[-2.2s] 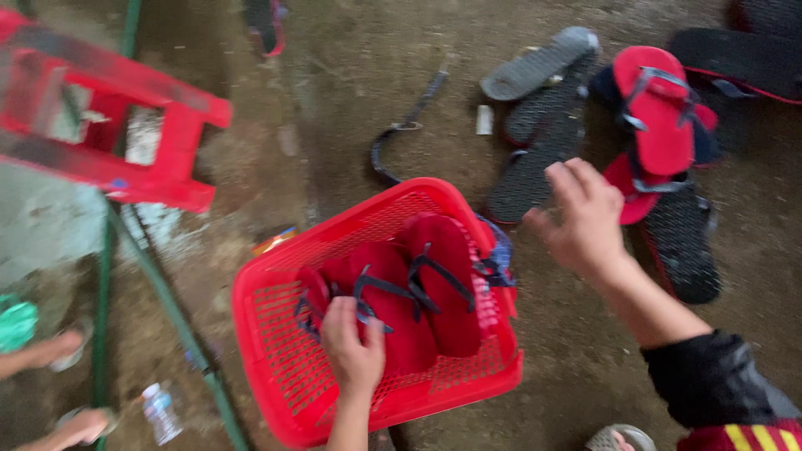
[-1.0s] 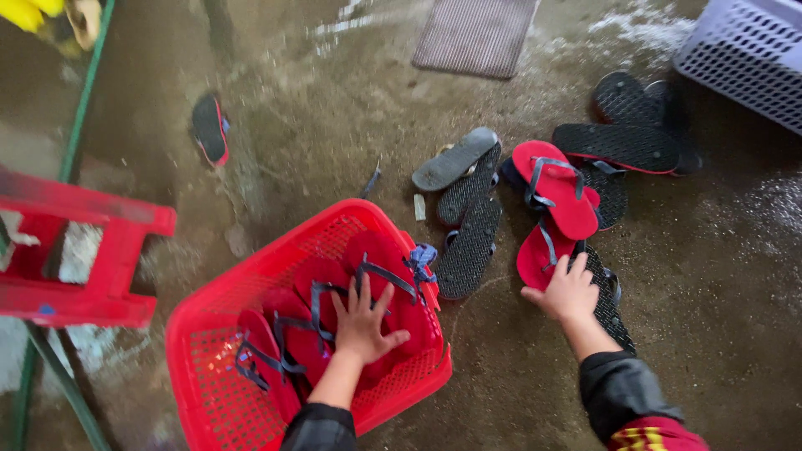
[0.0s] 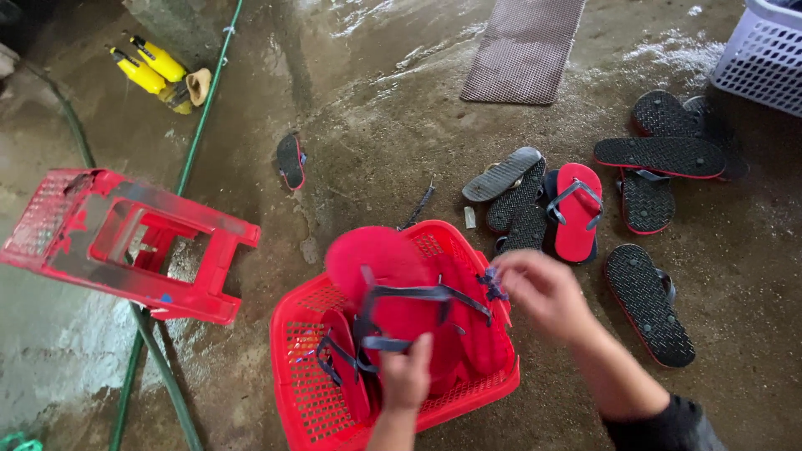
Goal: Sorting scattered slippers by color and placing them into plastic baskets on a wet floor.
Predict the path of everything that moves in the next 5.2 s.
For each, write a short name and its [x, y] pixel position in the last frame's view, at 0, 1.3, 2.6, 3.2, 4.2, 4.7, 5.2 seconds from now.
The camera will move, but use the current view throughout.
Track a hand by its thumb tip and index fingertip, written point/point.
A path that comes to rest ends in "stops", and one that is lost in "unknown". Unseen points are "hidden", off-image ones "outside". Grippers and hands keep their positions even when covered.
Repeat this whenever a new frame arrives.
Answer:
pair of red flip-flops with black soles: [526, 228] [526, 228] [393, 325] [393, 345] hidden hidden hidden
red flip-flop with black sole: [649, 304] [649, 304] [649, 304] [649, 304] [576, 232] [545, 255] [419, 310]
navy blue flip-flop: [554, 200] [554, 200] [554, 200] [554, 200] [556, 199] [502, 231] [350, 358]
left hand: [425, 335]/[414, 318] [456, 370]/[418, 327] [369, 328]/[358, 325] [408, 351]/[376, 321] [442, 374]/[400, 325] [432, 345]/[405, 310] [305, 352]/[306, 345]
right hand: [505, 276]/[496, 272] [523, 247]/[497, 231] [435, 324]/[429, 309] [512, 288]/[506, 280] [556, 236]/[602, 236] [536, 276]/[534, 263] [422, 324]/[432, 327]

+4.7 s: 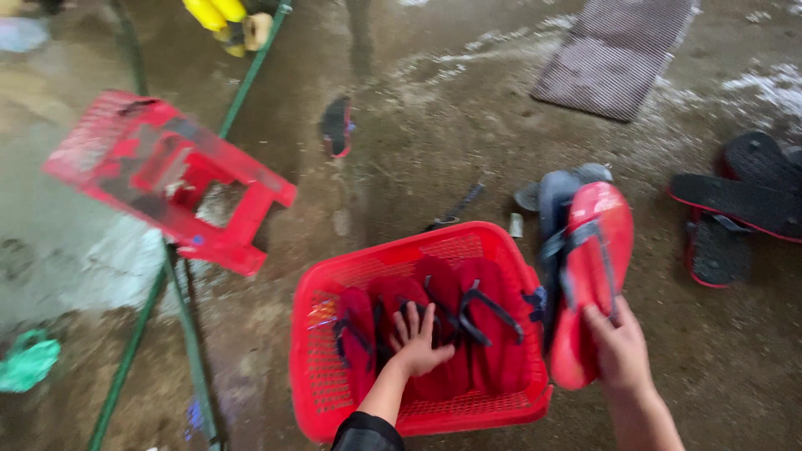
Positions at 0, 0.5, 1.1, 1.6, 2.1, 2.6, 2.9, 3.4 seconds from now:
red flip-flop with black sole: [591, 283] [445, 308] [471, 326] [465, 328] [465, 328] [465, 328] [465, 328] hidden
navy blue flip-flop: [556, 251] [366, 339] [369, 326] stops
brown flip-flop with grey sole: [539, 190] [539, 190] [539, 190] [539, 190] [571, 186] [595, 172] [571, 214] [441, 341]
red flip-flop with black sole: [577, 222] [577, 222] [577, 222] [593, 214] [547, 190] [575, 177] [657, 176] [453, 271]
left hand: [454, 349]/[432, 305] [326, 327]/[328, 318] [482, 295]/[442, 270] [480, 297]/[443, 268] [480, 300]/[441, 269] [480, 302]/[443, 269] [472, 303]/[436, 275] [431, 392]/[390, 340]
right hand: [589, 309]/[588, 294] [455, 330]/[464, 335] [550, 276]/[585, 244] [583, 246]/[578, 233] [510, 189]/[540, 171] [574, 190]/[566, 169] [668, 203]/[679, 175] [451, 286]/[461, 295]

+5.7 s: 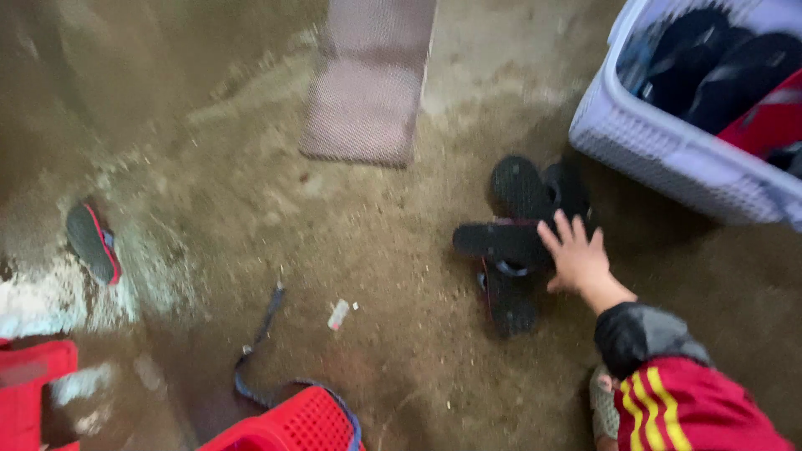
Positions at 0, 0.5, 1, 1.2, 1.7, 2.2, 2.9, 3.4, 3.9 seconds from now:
red flip-flop with black sole: [511, 242] [488, 227] [486, 275] [429, 350] outside outside outside hidden hidden
red flip-flop with black sole: [520, 190] [513, 191] [496, 166] [392, 227] [254, 357] outside hidden hidden hidden
red flip-flop with black sole: [510, 294] [510, 294] [370, 419] outside outside hidden hidden hidden hidden
red flip-flop with black sole: [568, 194] [568, 194] [568, 194] [568, 194] [568, 194] [568, 194] [568, 194] [568, 194] [552, 201]
right hand: [551, 290]/[542, 227] [542, 256]/[529, 218] [552, 248]/[548, 232] [477, 298]/[454, 275] [349, 420]/[347, 414] outside [290, 423]/[262, 399] [555, 262]/[566, 241] [538, 263]/[555, 209]

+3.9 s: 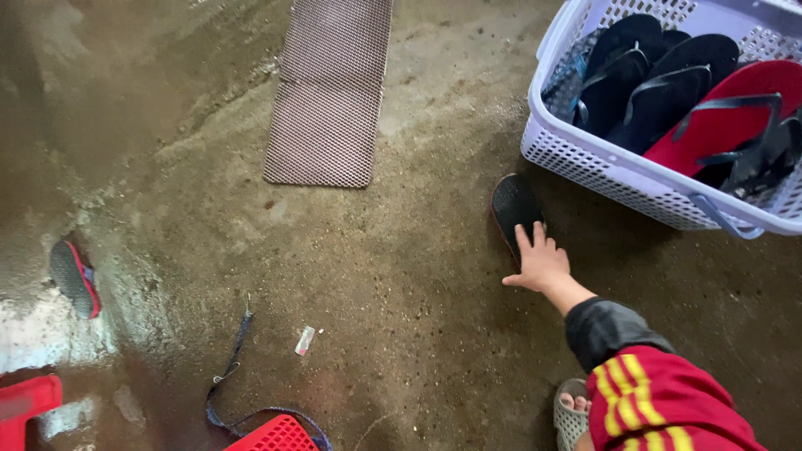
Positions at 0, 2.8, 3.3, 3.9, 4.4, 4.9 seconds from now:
red basket with blue strap: [276, 438] hidden hidden [298, 362] [345, 339] [296, 351]
red flip-flop with black sole: [75, 278] [67, 273] [30, 246] [287, 407] hidden hidden
left hand: [323, 417]/[300, 403] [109, 301]/[80, 306] [75, 291]/[95, 270] outside [378, 383]/[356, 358] [369, 296]/[364, 303]

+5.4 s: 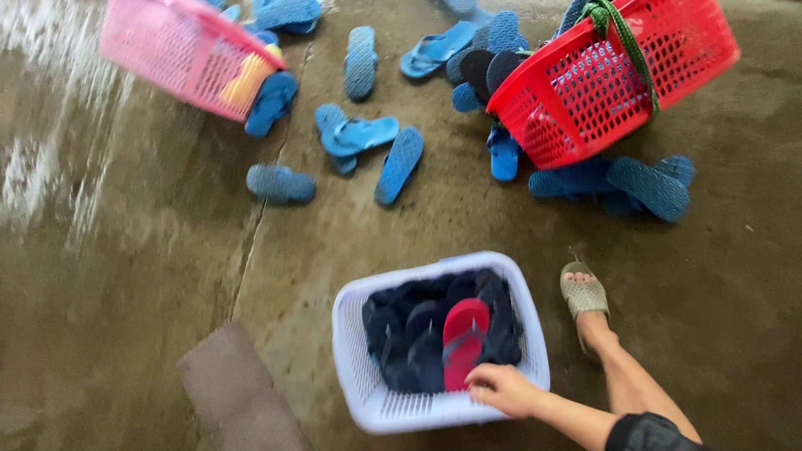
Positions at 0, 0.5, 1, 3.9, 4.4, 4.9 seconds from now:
lavender basket of dark slippers: [439, 341] [431, 331] [444, 311] hidden hidden outside
brown mesh mat: [241, 395] [241, 395] [241, 395] [241, 395] [258, 385] [250, 428]
left hand: [384, 413]/[350, 414] [435, 395]/[412, 432] [456, 397]/[452, 407] unknown
right hand: [471, 402]/[467, 391] [501, 280]/[507, 257] [483, 254]/[496, 247] [262, 403]/[252, 378] [253, 417]/[234, 417] [222, 440]/[219, 425]

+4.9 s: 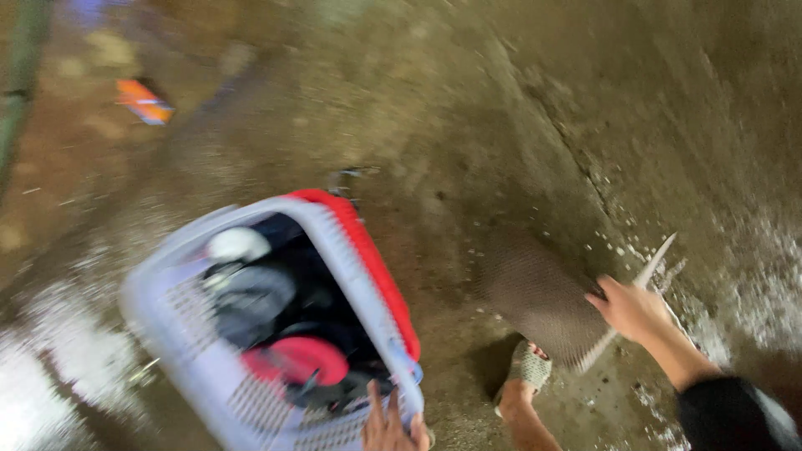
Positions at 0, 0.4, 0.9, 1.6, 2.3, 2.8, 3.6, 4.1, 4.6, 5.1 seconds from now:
lavender basket of dark slippers: [276, 326] outside outside outside hidden hidden hidden hidden hidden hidden
brown mesh mat: [564, 301] [581, 363] [194, 385] [207, 431] hidden hidden hidden hidden hidden hidden
left hand: [418, 415]/[400, 393] outside/[429, 445] outside outside outside outside outside outside outside outside
right hand: [589, 299]/[606, 303] outside outside outside outside outside outside outside outside outside

